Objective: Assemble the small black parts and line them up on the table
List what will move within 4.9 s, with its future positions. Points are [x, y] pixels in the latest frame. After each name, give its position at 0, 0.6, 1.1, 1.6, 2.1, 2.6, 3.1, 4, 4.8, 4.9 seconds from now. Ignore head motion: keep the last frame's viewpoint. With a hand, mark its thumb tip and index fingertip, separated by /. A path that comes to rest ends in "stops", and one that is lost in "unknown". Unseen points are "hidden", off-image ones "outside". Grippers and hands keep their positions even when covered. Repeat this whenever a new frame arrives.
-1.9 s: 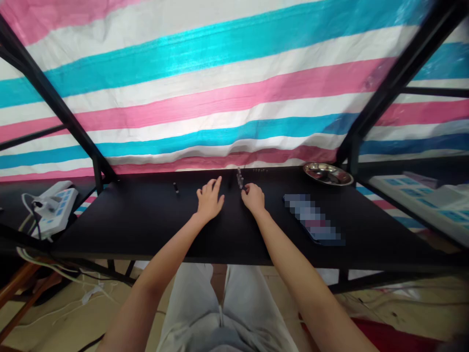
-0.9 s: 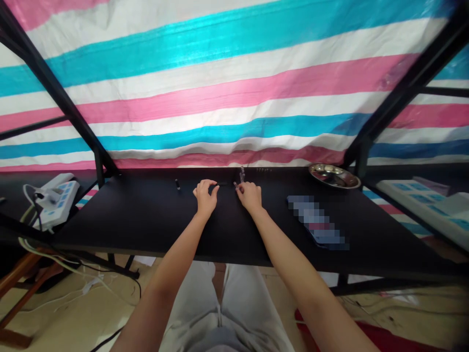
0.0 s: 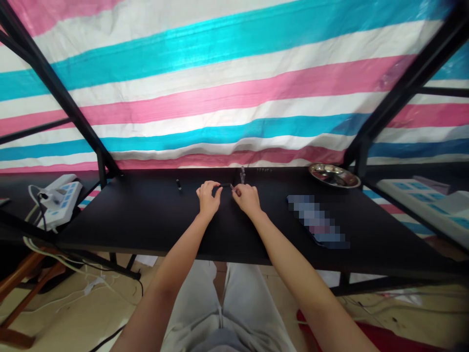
small black pen-like part: [223, 185] [228, 190] [226, 192] [220, 185] [184, 182] stops
clear plastic cap: [232, 187] [233, 189] [230, 192] [224, 189] [184, 187] stops
left hand: [220, 188]/[219, 186] [227, 196]/[232, 185] [226, 193]/[228, 193] [217, 181]/[218, 185] [182, 176]/[183, 178] [183, 177]/[184, 180] [181, 178]/[184, 181] [186, 179]/[186, 178] [234, 185]/[237, 174] [233, 184]/[234, 176]
right hand: [235, 191]/[235, 194] [234, 192]/[235, 194] [233, 195]/[230, 194] [227, 194]/[226, 189] [228, 194]/[225, 192] [228, 195]/[226, 192] [228, 195]/[226, 192] [230, 195]/[227, 192] [239, 191]/[241, 184] [239, 190]/[241, 183]

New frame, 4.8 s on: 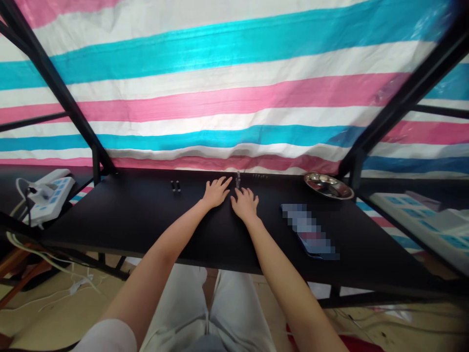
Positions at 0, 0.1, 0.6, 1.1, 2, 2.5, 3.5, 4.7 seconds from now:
small black pen-like part: hidden hidden [222, 184] [203, 191] [209, 190] [211, 190] [196, 182] [183, 187]
clear plastic cap: hidden hidden hidden hidden [219, 190] [220, 190] [197, 187] [183, 192]
left hand: [228, 191]/[231, 179] [226, 189]/[229, 181] [225, 185]/[224, 185] [206, 190]/[204, 190] [204, 189]/[201, 189] [205, 190]/[204, 190] [195, 181]/[195, 180] [183, 185]/[180, 184]
right hand: [233, 196]/[235, 189] [232, 195]/[235, 189] [230, 194]/[234, 187] [229, 193]/[233, 187] [227, 192]/[225, 189] [229, 190]/[227, 188] [224, 195]/[221, 189] [224, 197]/[221, 192]

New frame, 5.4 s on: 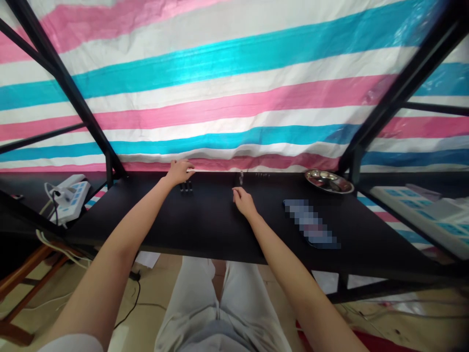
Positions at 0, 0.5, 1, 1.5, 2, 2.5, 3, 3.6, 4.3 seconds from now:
small black pen-like part: hidden hidden hidden hidden [222, 180] [209, 189] [207, 182] [214, 171] [218, 181]
clear plastic cap: hidden hidden hidden hidden hidden [241, 180] [240, 178] [235, 173] [224, 185]
left hand: [194, 172]/[194, 171] [187, 168]/[189, 166] [232, 187]/[236, 172] [229, 186]/[236, 174] [223, 181]/[223, 180] [207, 190]/[206, 190] [204, 185]/[203, 184] [209, 175]/[208, 174] [211, 185]/[211, 182]
right hand: [234, 192]/[231, 190] [251, 187]/[247, 185] [262, 192]/[260, 189] [264, 196]/[261, 194] [250, 189]/[250, 188] [239, 184]/[243, 183] [240, 184]/[240, 185] [234, 179]/[234, 178] [230, 190]/[226, 187]

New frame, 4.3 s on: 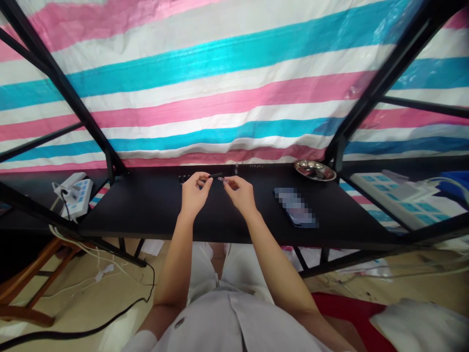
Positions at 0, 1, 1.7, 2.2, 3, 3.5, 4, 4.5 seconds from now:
small black pen-like part: [215, 176] [217, 182] [223, 185] [227, 187] [195, 180] [193, 178] stops
clear plastic cap: [221, 179] [225, 181] [226, 188] [227, 192] [195, 184] stops
left hand: [210, 179]/[210, 177] [211, 187]/[213, 184] [225, 188]/[224, 183] [177, 195]/[177, 194] [174, 200]/[176, 201] stops
right hand: [226, 183]/[223, 180] [231, 185]/[227, 183] [225, 188]/[221, 185] [226, 194]/[226, 196] [196, 184]/[195, 182] [194, 184]/[194, 182] [220, 176]/[220, 177] [234, 169]/[237, 169]

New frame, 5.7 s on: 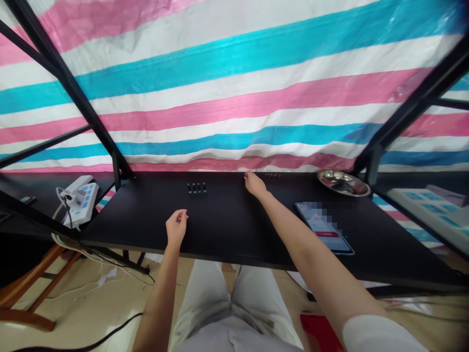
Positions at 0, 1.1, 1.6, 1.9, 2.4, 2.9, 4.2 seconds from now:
left hand: [185, 212]/[187, 211] [205, 204]/[204, 195] [235, 178]/[241, 170] [241, 171]/[241, 168] [237, 171]/[241, 168] [236, 174]/[240, 170] [237, 185]/[239, 181]
right hand: [246, 178]/[244, 176] [240, 174]/[241, 174] [239, 173]/[242, 172] [250, 163]/[245, 170] [248, 168]/[243, 171] [246, 169]/[239, 170] [245, 165]/[234, 167]

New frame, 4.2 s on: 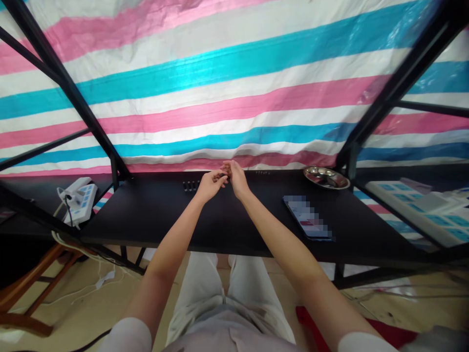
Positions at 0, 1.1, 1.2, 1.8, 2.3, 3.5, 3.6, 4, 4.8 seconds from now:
small black pen-like part: [225, 173] [207, 183] stops
left hand: [226, 179]/[228, 175] [182, 184]/[184, 186] [182, 184]/[184, 186] [178, 184]/[181, 186] [188, 183]/[190, 185] [236, 172]/[237, 173] [237, 172]/[237, 172] [227, 184]/[226, 184] [214, 182]/[213, 185]
right hand: [232, 161]/[223, 164] [207, 190]/[206, 190] [205, 190]/[204, 189] [204, 190]/[205, 190] [213, 189]/[213, 184] [244, 184]/[241, 179] [241, 185]/[239, 179] [237, 183]/[237, 175] [239, 169]/[237, 169]

